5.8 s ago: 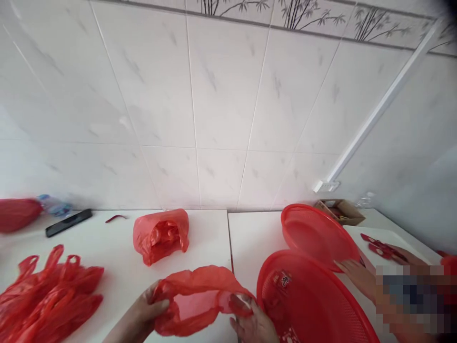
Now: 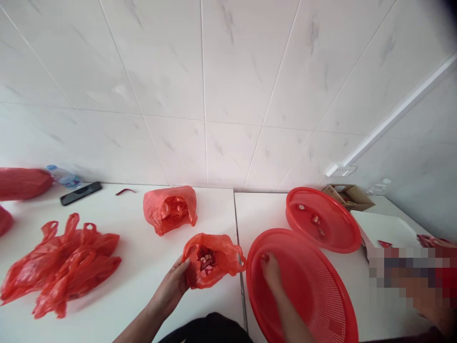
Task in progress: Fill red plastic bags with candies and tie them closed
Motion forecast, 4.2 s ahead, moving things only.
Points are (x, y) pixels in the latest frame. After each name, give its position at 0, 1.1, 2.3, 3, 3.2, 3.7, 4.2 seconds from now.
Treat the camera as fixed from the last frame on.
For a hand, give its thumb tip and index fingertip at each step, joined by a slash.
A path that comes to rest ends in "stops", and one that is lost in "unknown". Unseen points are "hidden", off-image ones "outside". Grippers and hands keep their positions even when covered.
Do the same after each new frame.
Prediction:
red plastic bag: (211, 260) (210, 256) (200, 262) (204, 296) (206, 291) (215, 275) (213, 279)
left hand: (192, 259)/(198, 255) (189, 240)/(196, 233) (173, 255)/(175, 245) (204, 269)/(212, 264) (199, 263)/(204, 254) (211, 279)/(217, 269) (205, 263)/(207, 266)
right hand: (265, 256)/(265, 255) (244, 255)/(247, 264) (238, 251)/(233, 248) (217, 264)/(210, 272) (226, 254)/(223, 273) (217, 250)/(211, 266) (219, 263)/(216, 274)

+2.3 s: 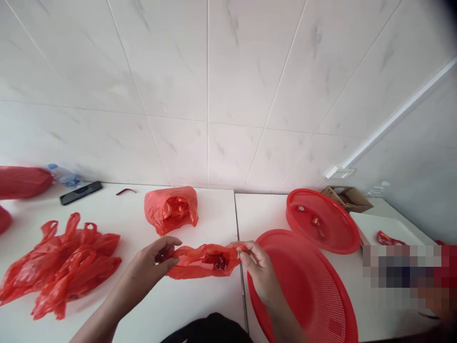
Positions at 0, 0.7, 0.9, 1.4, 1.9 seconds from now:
red plastic bag: (204, 261) (208, 295) (210, 290) (217, 275) (216, 278)
left hand: (176, 255)/(178, 245) (207, 268)/(216, 263) (202, 262)/(207, 254) (214, 278)/(220, 268) (207, 263)/(210, 265)
right hand: (241, 250)/(235, 248) (221, 263)/(213, 271) (229, 254)/(225, 273) (220, 249)/(213, 265) (221, 262)/(219, 273)

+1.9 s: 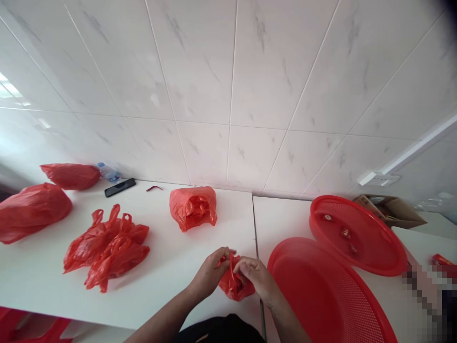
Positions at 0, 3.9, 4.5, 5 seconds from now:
red plastic bag stuffed with spare bags: (193, 208) (218, 236) (224, 238) (215, 236)
left hand: (227, 262)/(230, 265) (223, 256)/(232, 245) (218, 263)/(220, 231) (209, 249)/(213, 228)
right hand: (242, 264)/(239, 275) (233, 251)/(236, 241) (233, 240)/(236, 240) (242, 251)/(237, 248)

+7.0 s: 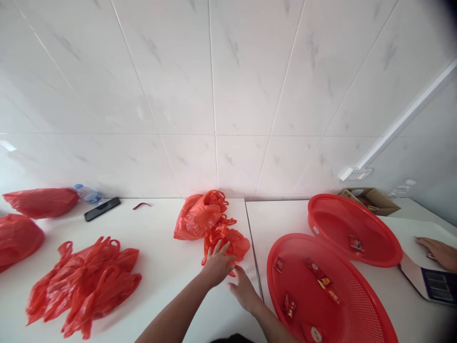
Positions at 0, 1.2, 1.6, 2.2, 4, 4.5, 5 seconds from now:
red plastic bag: (225, 250) (239, 287) (232, 287) (236, 294) (222, 292) stops
handful of wrapped candies: (323, 281) (323, 281) (323, 281) (323, 281) (323, 281) (309, 281) (290, 274)
left hand: (231, 266)/(235, 260) (240, 275)/(241, 266) (234, 277)/(231, 276) (200, 304)/(209, 270) (204, 283)/(204, 282) stops
right hand: (232, 284)/(228, 265) (261, 286)/(260, 267) (233, 291)/(231, 291) (264, 269)/(261, 271) (315, 307)/(315, 306) (312, 289)/(310, 282) (292, 282)/(291, 278)

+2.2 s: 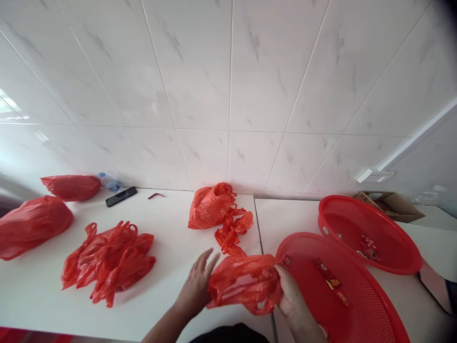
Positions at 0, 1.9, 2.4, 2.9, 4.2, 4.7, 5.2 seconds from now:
red plastic bag: (244, 283) (230, 280) (232, 280) (233, 279) (231, 272) stops
handful of wrapped candies: (332, 282) (332, 282) (318, 279) (299, 269) (229, 273) (228, 276) (223, 278)
few small wrapped candies: (286, 261) (286, 261) (286, 261) hidden hidden (249, 266) hidden
left hand: (210, 288)/(219, 258) (214, 269)/(214, 269) (215, 271)/(215, 270) (215, 269)/(215, 269) (214, 269)/(213, 268) (212, 268)/(212, 266) (202, 267)/(199, 261)
right hand: (272, 262)/(270, 264) (322, 305)/(322, 304) (320, 287)/(318, 281) (300, 278)/(299, 274) unknown

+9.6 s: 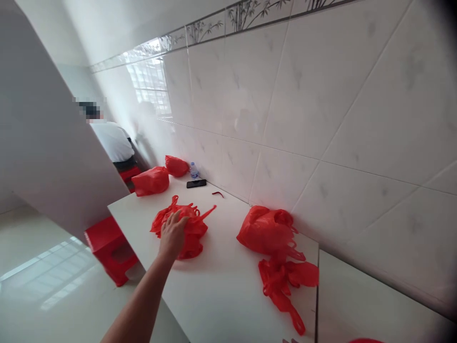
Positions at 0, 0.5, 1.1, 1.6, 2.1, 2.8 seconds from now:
red plastic bag: (277, 284) (277, 284) (259, 304) (241, 295) (245, 305) (277, 307)
red plastic bag: (304, 274) (304, 274) (304, 294) (319, 317) (329, 263) (333, 263)
left hand: (180, 229)/(189, 218) (193, 238)/(192, 225) (256, 283)/(257, 289) (239, 280)/(237, 276) (240, 279)/(239, 289) (251, 280)/(253, 279)

